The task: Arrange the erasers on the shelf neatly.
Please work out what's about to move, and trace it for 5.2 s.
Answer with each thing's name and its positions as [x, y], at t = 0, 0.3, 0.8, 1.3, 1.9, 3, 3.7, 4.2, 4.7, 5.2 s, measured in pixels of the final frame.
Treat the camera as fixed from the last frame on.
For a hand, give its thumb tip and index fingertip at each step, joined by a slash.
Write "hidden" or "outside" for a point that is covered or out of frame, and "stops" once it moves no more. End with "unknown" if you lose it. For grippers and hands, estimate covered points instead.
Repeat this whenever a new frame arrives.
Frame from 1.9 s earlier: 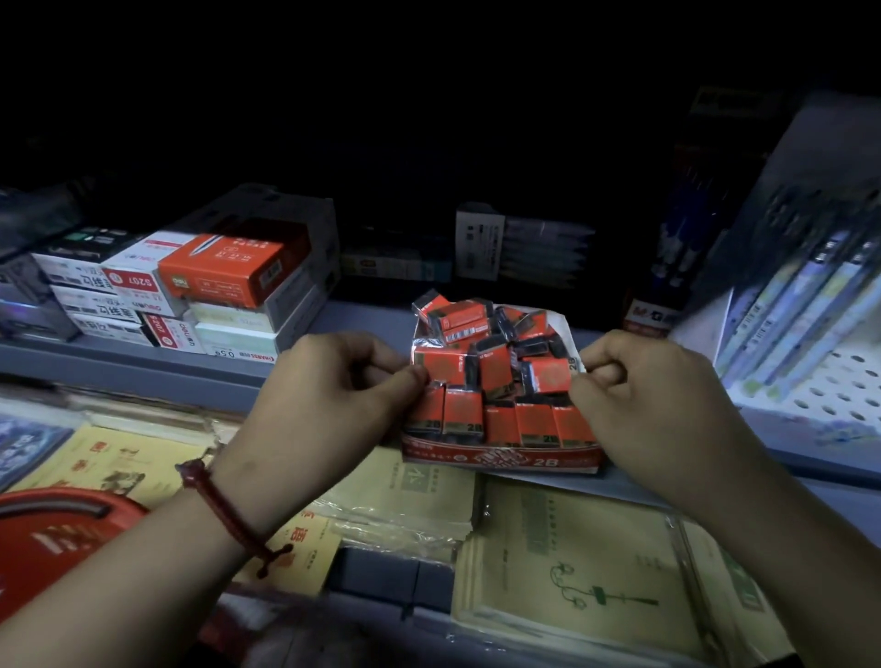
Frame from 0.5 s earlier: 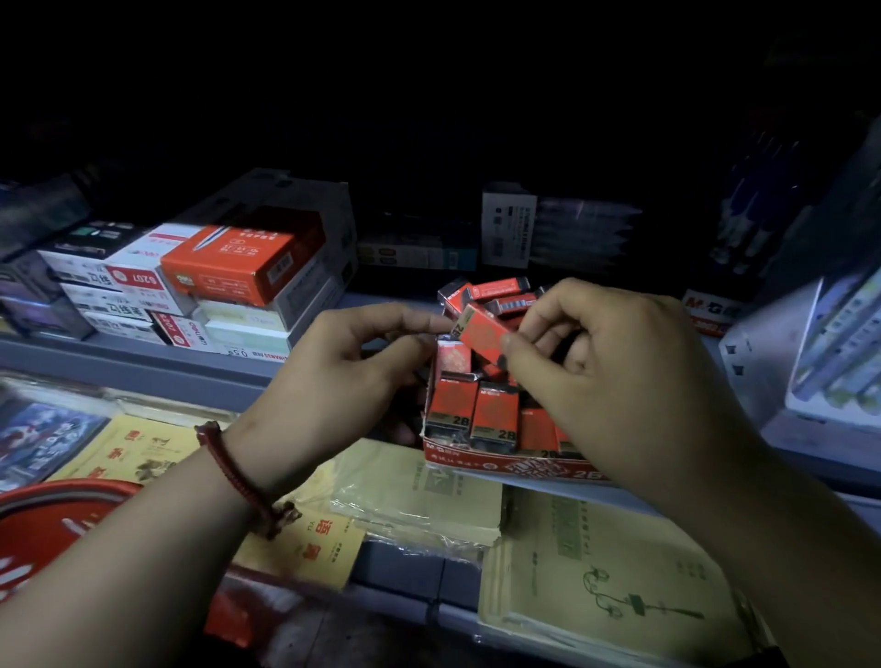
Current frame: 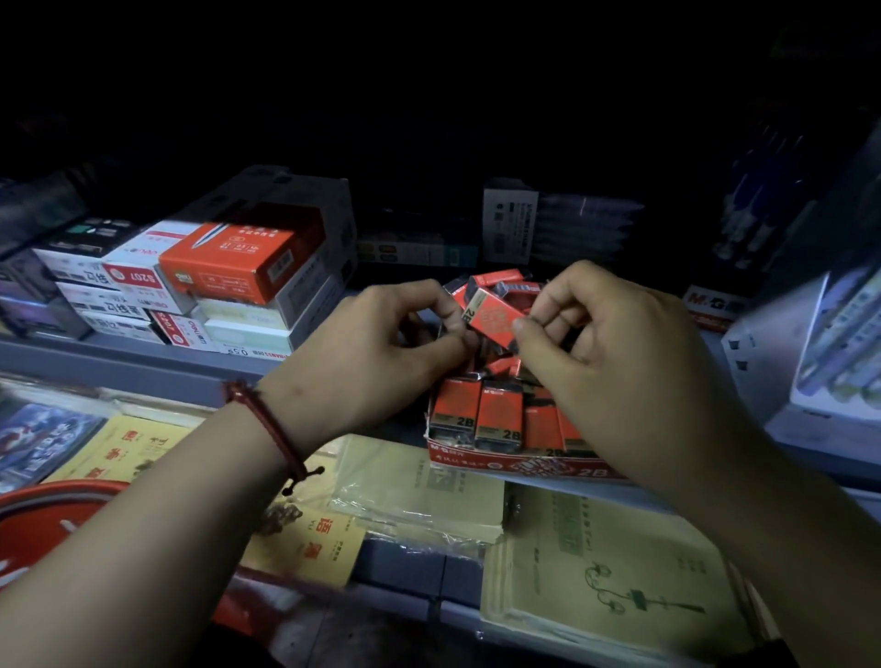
red 2B eraser: [494, 318] [481, 320] [471, 309] hidden hidden hidden hidden hidden hidden hidden
red 2B eraser: [457, 359] [453, 358] [446, 356] [452, 357] [474, 354] [469, 350] hidden hidden [481, 349] [481, 355]
left hand: [477, 336]/[464, 341] [480, 339]/[472, 339] [439, 344]/[458, 344] [429, 357]/[435, 360] [458, 333]/[457, 368] [492, 345]/[456, 396] [487, 330]/[487, 336] [494, 323]/[492, 326] [476, 317]/[487, 278] [469, 328]/[487, 330]
right hand: [517, 324]/[535, 338] [517, 343]/[490, 345] [474, 378]/[466, 334] [494, 346]/[487, 335] [494, 335]/[489, 323] [507, 323]/[504, 311] [524, 312]/[519, 296] stops

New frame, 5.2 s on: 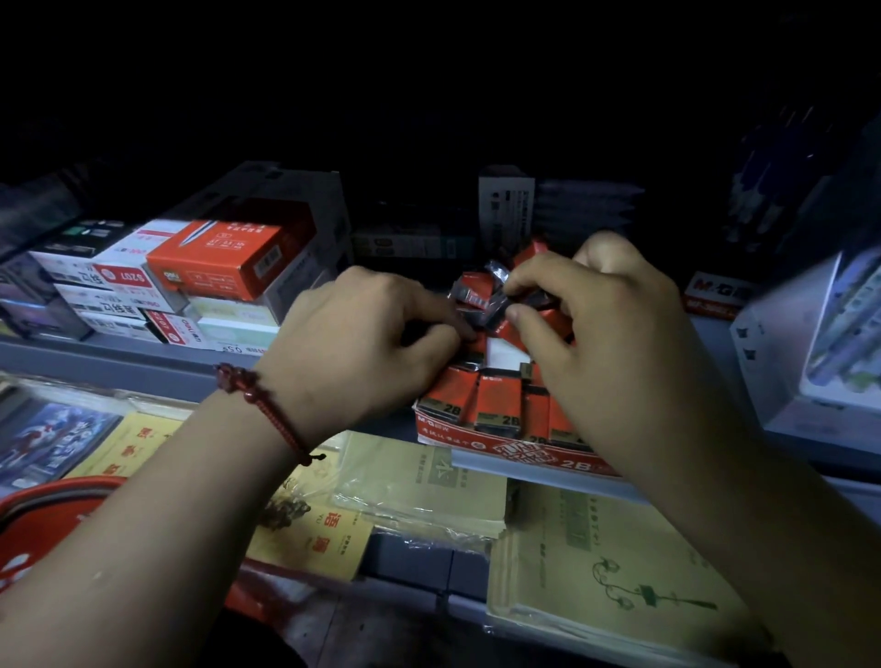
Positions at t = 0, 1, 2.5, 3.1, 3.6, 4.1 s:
red cardboard eraser display box: [513, 390] [513, 390] hidden hidden [409, 380] [423, 379]
left hand: [459, 320]/[480, 323] [458, 308]/[453, 272] unknown
right hand: [520, 306]/[516, 292] [504, 324]/[484, 314] [523, 310]/[556, 303] [525, 297]/[529, 289] [571, 369]/[539, 323] [532, 352]/[555, 312]

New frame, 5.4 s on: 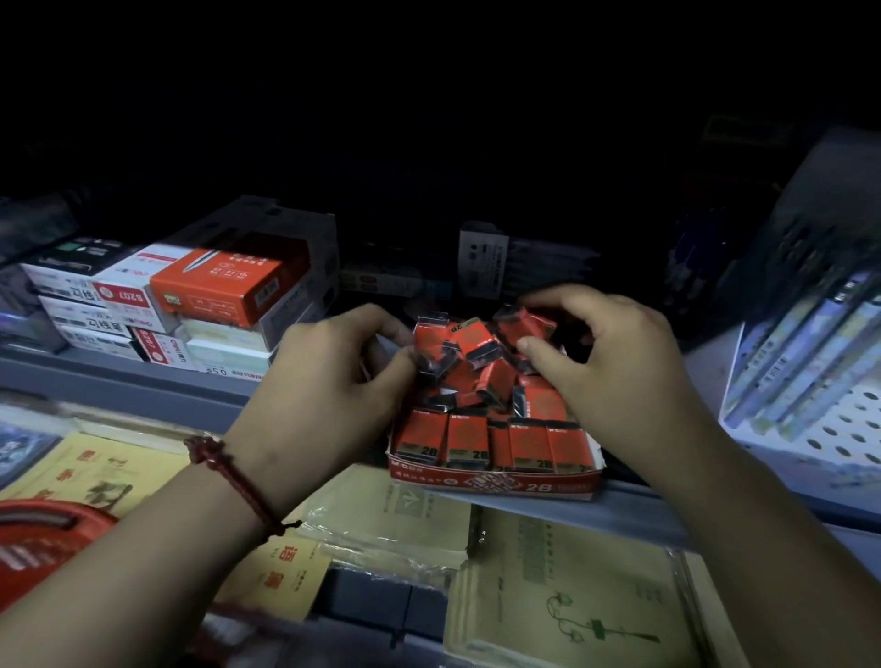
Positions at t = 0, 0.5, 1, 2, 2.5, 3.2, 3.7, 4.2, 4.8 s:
red 2B eraser: [542, 399] [542, 399] [542, 399] [539, 400] [552, 400] [549, 377] [544, 387] [516, 378] [537, 389]
left hand: [414, 346]/[412, 356] [383, 339]/[395, 322] [424, 333]/[410, 330] [442, 353]/[447, 320] [437, 382]/[454, 384] [469, 385]/[449, 402] [443, 362]/[435, 368] [433, 365]/[436, 366] [434, 360]/[431, 361]
right hand: [525, 339]/[520, 298] [530, 360]/[529, 317] [529, 357]/[524, 319] [550, 396]/[531, 386] [541, 397]/[532, 386] [556, 366]/[569, 350] [548, 374]/[551, 363] [521, 368]/[523, 353] [541, 364]/[539, 354]

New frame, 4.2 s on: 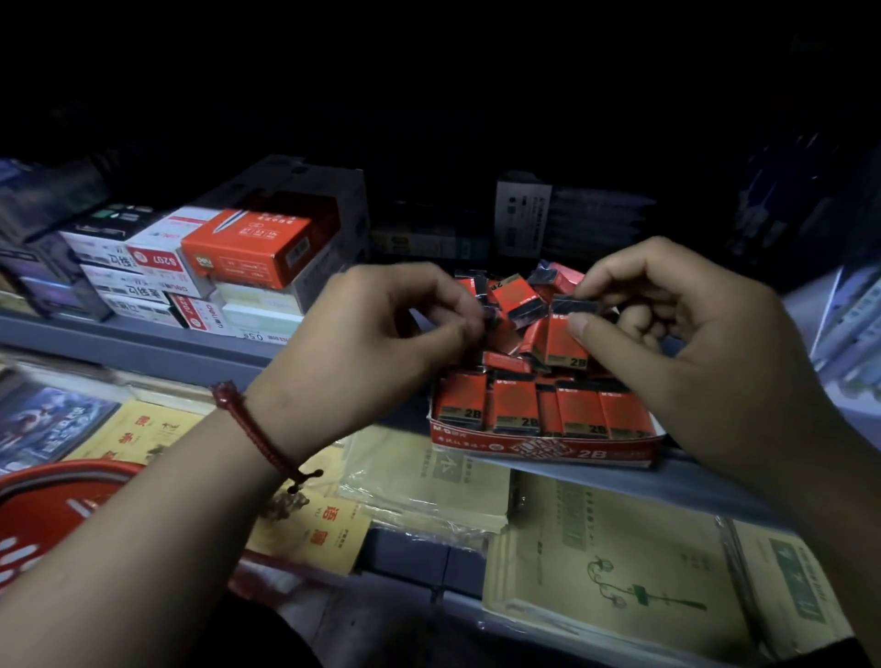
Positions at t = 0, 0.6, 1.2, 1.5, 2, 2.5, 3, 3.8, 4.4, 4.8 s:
red 2B eraser: [567, 337] [589, 351] hidden hidden hidden hidden hidden hidden hidden hidden
red 2B eraser: [501, 337] [488, 342] [486, 340] [489, 332] [495, 337] [500, 351] [497, 361] hidden hidden hidden
left hand: [475, 325]/[478, 327] [476, 319]/[472, 322] [471, 310]/[469, 288] [488, 298]/[474, 288] [416, 334]/[466, 337] [478, 330]/[497, 310] [479, 342]/[510, 339] [473, 424]/[483, 375] [499, 462]/[488, 386] [506, 453]/[485, 385]
right hand: [574, 327]/[576, 309] [594, 323]/[592, 312] [498, 328]/[492, 319] [499, 325]/[475, 264] [508, 323]/[520, 334] [510, 328]/[518, 338] [493, 340]/[516, 361] [551, 337]/[533, 338] [520, 403]/[514, 392] [561, 365]/[562, 338]

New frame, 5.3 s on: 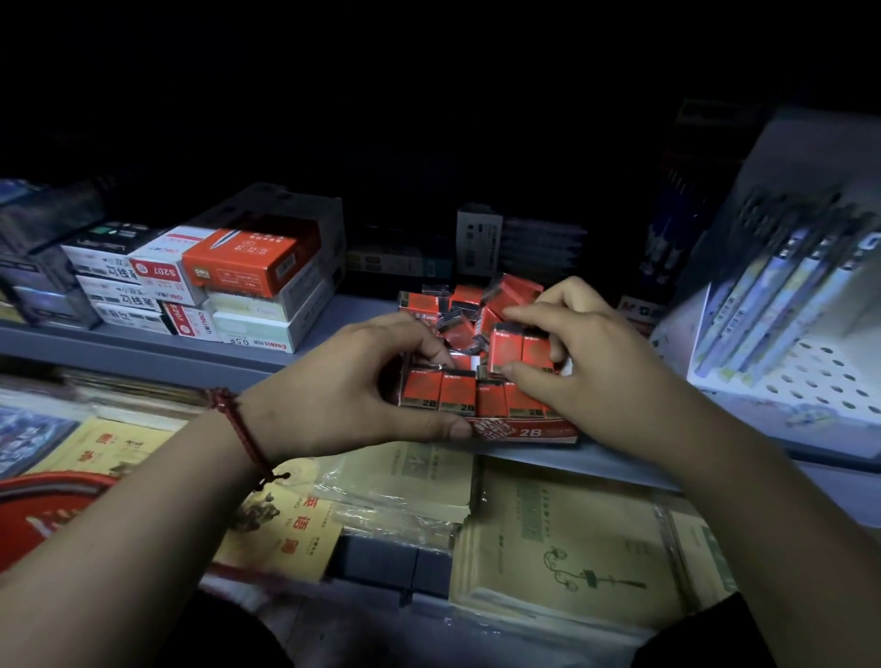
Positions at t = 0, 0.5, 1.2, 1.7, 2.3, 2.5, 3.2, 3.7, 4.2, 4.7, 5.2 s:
red 2B eraser: [505, 348] [488, 367] [490, 394] stops
red 2B eraser: [537, 351] hidden hidden [536, 351] [536, 350] [526, 386] stops
red 2B eraser: hidden hidden hidden hidden hidden hidden [510, 302] [557, 315] [555, 368] [565, 395] [559, 388]
left hand: [467, 434]/[453, 376] [459, 433]/[453, 372] [503, 433]/[494, 361] [507, 428]/[498, 371] [512, 425]/[498, 374] [512, 429]/[499, 373] [511, 428]/[496, 368] [510, 428]/[498, 370] [518, 435]/[507, 364] [530, 428]/[518, 372] [515, 444]/[515, 367]
right hand: [503, 362]/[501, 307] [495, 348]/[504, 345] [486, 367]/[485, 371] [549, 349]/[533, 333] [543, 326]/[547, 322] [522, 365]/[530, 365] [505, 311]/[495, 290] [560, 311]/[553, 302] [555, 359]/[540, 345] [551, 377]/[567, 392] [560, 343]/[541, 348]

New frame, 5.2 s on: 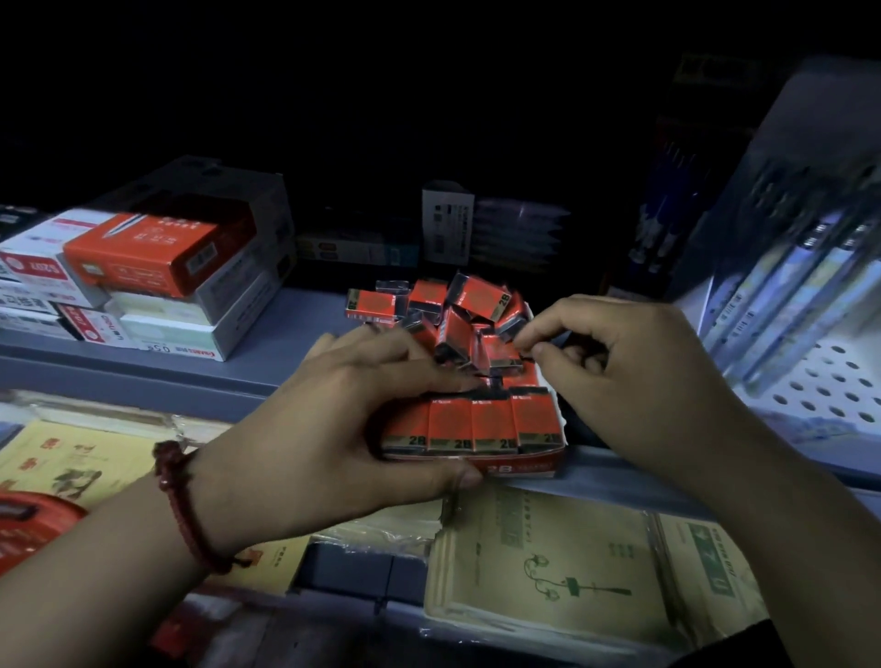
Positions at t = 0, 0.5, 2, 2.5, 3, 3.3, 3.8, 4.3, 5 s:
red 2B eraser: hidden hidden [463, 361] [451, 343] [439, 325] [425, 316] stops
red 2B eraser: hidden hidden hidden hidden [460, 372] [451, 373] [449, 361] [447, 353] [444, 354]
left hand: [477, 481]/[482, 380] [388, 357]/[413, 359] [414, 351]/[446, 357] unknown
right hand: [537, 348]/[513, 354] [486, 354]/[459, 375] [472, 344]/[454, 307] unknown

